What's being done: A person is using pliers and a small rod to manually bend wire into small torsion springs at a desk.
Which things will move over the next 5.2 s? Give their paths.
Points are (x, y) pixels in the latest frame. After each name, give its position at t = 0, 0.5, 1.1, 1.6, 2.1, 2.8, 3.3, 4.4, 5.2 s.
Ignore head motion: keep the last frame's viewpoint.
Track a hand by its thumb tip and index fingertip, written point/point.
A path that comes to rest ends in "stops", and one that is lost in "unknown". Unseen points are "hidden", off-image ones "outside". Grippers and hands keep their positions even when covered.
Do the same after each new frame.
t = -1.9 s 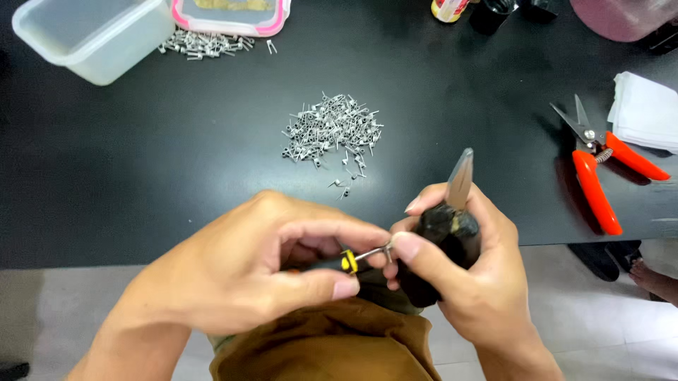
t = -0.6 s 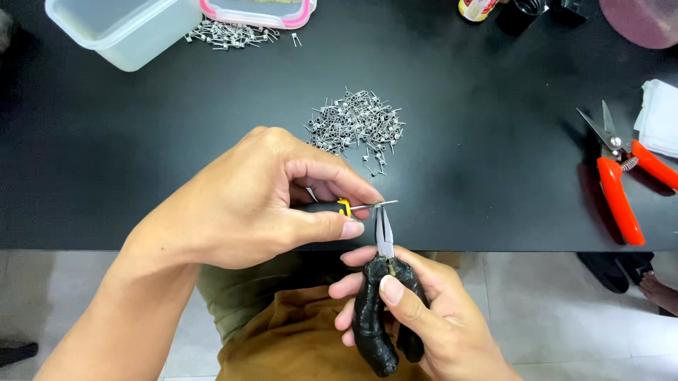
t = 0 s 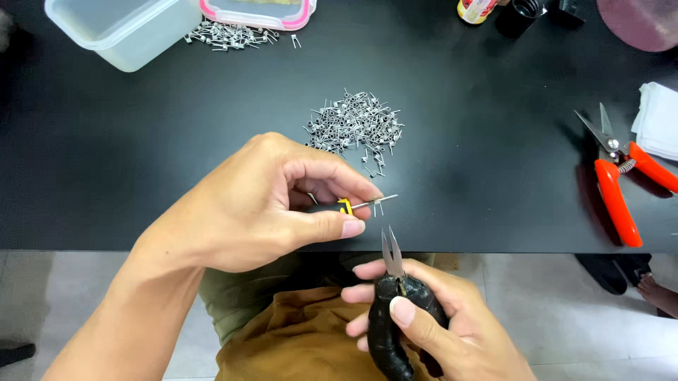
black-handled needle-nose pliers: (400, 291) (390, 279) (438, 276) (468, 239) (558, 186) (552, 194) stops
small yellow and black screwdriver: (344, 207) (352, 211) (356, 225) (375, 242) (344, 222) (342, 200) (377, 183) (365, 180) (365, 180)
orange-handled snips: (617, 161) (617, 161) (617, 161) (617, 161) (617, 161) (658, 164) (442, 229) (395, 233) (394, 234)
small wire torsion spring: (377, 202) (385, 206) (392, 221) (413, 240) (380, 217) (372, 190) (391, 151) (374, 146) (374, 147)
left hand: (361, 229)/(378, 205) (370, 233)/(384, 209) (372, 247)/(392, 218) (394, 265)/(420, 251) (353, 245)/(382, 223) (355, 218)/(369, 192) (395, 196)/(388, 159) (384, 188)/(367, 148) (382, 189)/(366, 149)
right hand: (391, 300)/(358, 273) (385, 283)/(351, 264) (435, 283)/(403, 258) (413, 246)/(429, 227) (546, 193)/(544, 156) (639, 167)/(667, 136) (435, 246)/(382, 229) (390, 243)/(376, 255) (389, 244)/(377, 258)

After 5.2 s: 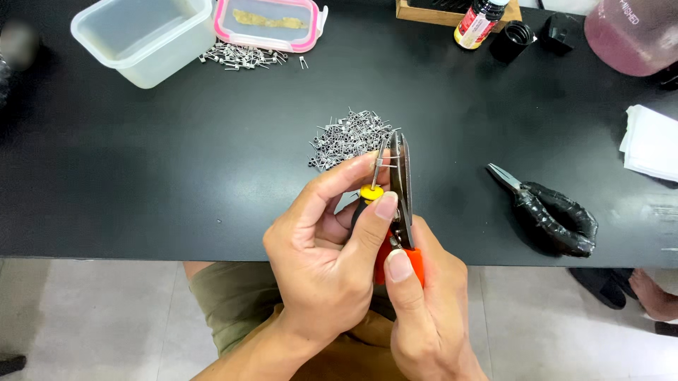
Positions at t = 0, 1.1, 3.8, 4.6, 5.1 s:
small yellow and black screwdriver: (371, 193) (364, 243) (265, 153) (327, 202) (337, 208)
orange-handled snips: (399, 241) (470, 218) (624, 157) stops
small wire torsion spring: (379, 162) (397, 243) hidden hidden hidden
small wire torsion spring: hidden hidden (366, 205) (373, 205) (386, 191)
left hand: (387, 201)/(371, 163) (376, 258)/(398, 247) (286, 171)/(291, 147) (337, 216)/(352, 194) (346, 219)/(361, 201)
right hand: (393, 253)/(380, 266) (417, 248)/(419, 215) (509, 187)/(513, 179) (379, 216)/(377, 218) (398, 198)/(403, 207)

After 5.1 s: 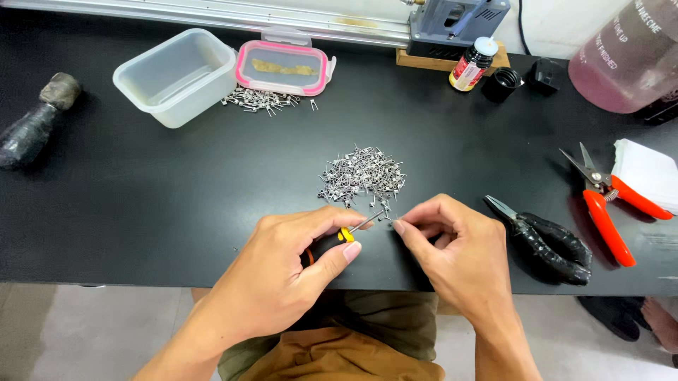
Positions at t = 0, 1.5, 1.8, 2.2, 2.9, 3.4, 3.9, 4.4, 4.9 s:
black-handled needle-nose pliers: (537, 237) (537, 237) (528, 230) (467, 258) (439, 258) (449, 268) (456, 266) (461, 273) (451, 276)
small yellow and black screwdriver: (345, 235) (382, 287) (371, 265) (371, 230) (368, 227) (366, 234) (367, 241) (370, 248) (360, 247)
small wire torsion spring: (390, 219) (414, 279) (400, 255) (399, 208) (390, 202) (387, 214) (393, 227) (398, 234) (388, 233)
left hand: (354, 245)/(367, 228) (391, 302)/(430, 281) (379, 278)/(405, 258) (382, 242)/(405, 205) (379, 242)/(398, 192) (377, 247)/(392, 205) (375, 251)/(399, 228) (374, 257)/(398, 236) (369, 255)/(388, 231)
right hand: (401, 225)/(406, 234) (406, 282)/(418, 271) (531, 268)/(526, 206) (451, 261)/(458, 223) (430, 257)/(430, 216) (443, 272)/(442, 236) (447, 264)/(437, 234) (448, 266)/(439, 240) (446, 275)/(434, 243)

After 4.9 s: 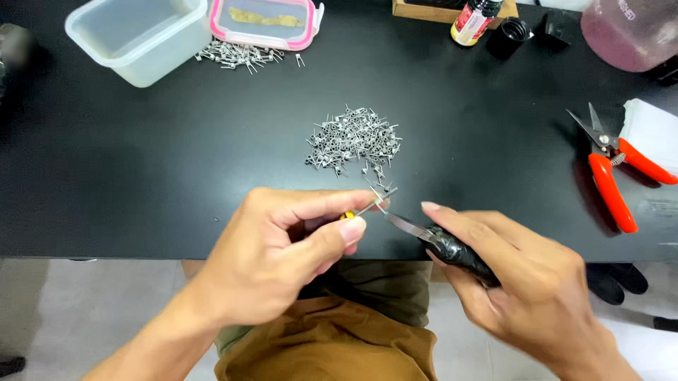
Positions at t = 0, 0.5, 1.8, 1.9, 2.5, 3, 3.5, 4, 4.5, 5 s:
black-handled needle-nose pliers: (448, 247) (451, 241) (444, 265) (441, 271) (491, 284) (463, 296) (464, 293) (460, 292) (484, 269) (467, 299)
small yellow and black screwdriver: (349, 216) (346, 212) (325, 218) (324, 220) (355, 268) (362, 295) (364, 293) (352, 290) (355, 287) (364, 293)
small wire torsion spring: (378, 200) (374, 199) (363, 208) (362, 207) (359, 268) (367, 298) (368, 294) (356, 291) (360, 289) (366, 294)
left hand: (358, 225)/(380, 199) (359, 223)/(376, 208) (352, 210)/(361, 214) (351, 208)/(360, 211) (358, 268)/(355, 258) (367, 290)/(364, 280) (367, 280)/(365, 279) (356, 279)/(352, 274) (360, 273)/(354, 268) (360, 268)/(359, 279)
right hand: (441, 245)/(429, 211) (442, 251)/(431, 210) (435, 281)/(422, 234) (433, 289)/(421, 238) (460, 265)/(448, 243) (464, 284)/(412, 255) (468, 271)/(409, 255) (441, 275)/(409, 255) (466, 253)/(439, 225) (436, 278)/(415, 256)

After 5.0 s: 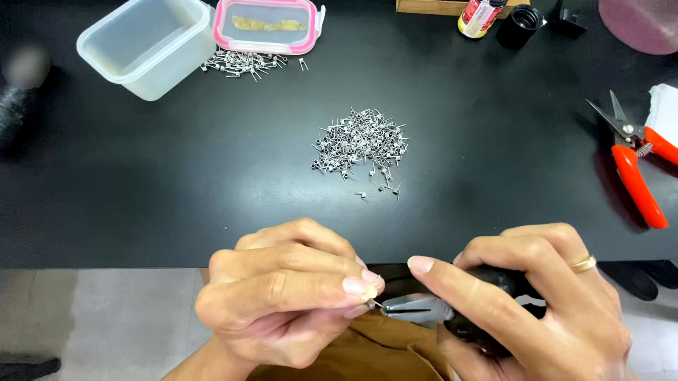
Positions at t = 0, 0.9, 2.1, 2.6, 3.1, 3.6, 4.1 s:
black-handled needle-nose pliers: (471, 312) (465, 314) (468, 303) (475, 311) (496, 285) (468, 234) (475, 244)
small yellow and black screwdriver: (368, 303) (362, 318) (375, 303) (368, 313) (363, 312) (372, 262) (356, 233)
small wire torsion spring: (372, 303) (369, 319) (380, 303) (375, 312) (369, 311) (414, 252) (392, 230)
left hand: (364, 276)/(362, 289) (366, 312)/(361, 306) (380, 296)/(373, 294) (375, 305)/(367, 302) (371, 304)/(363, 299) (381, 280)/(417, 257) (373, 254)/(395, 239)
right hand: (446, 284)/(422, 262) (453, 297)/(404, 281) (486, 277)/(420, 262) (484, 287)/(420, 271) (463, 266)/(441, 244) (431, 241)/(439, 221) (449, 252)/(438, 230)

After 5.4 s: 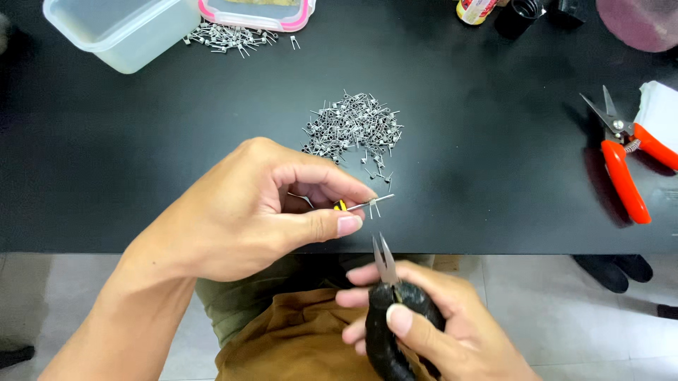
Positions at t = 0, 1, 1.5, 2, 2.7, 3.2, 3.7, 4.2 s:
black-handled needle-nose pliers: (396, 300) (412, 306) (453, 241) (463, 265) (499, 256) (533, 236) (483, 167) (497, 173)
small yellow and black screwdriver: (341, 206) (347, 217) (368, 240) (298, 203) (226, 166) (230, 99) (257, 128) (321, 170)
small wire torsion spring: (373, 202) (381, 213) (405, 236) (332, 201) (285, 163) (275, 77) hidden hidden
left hand: (360, 225)/(373, 212) (364, 239)/(384, 217) (388, 261)/(410, 245) (316, 221)/(332, 208) (242, 184)/(258, 159) (245, 133)/(244, 87) (268, 141)/(283, 120) (330, 186)/(345, 169)
right hand: (390, 306)/(355, 276) (409, 306)/(375, 278) (402, 242)/(417, 227) (449, 270)/(434, 247) (486, 270)/(466, 239) (521, 243)/(501, 215) (459, 182)/(471, 141) (390, 186)/(393, 186)

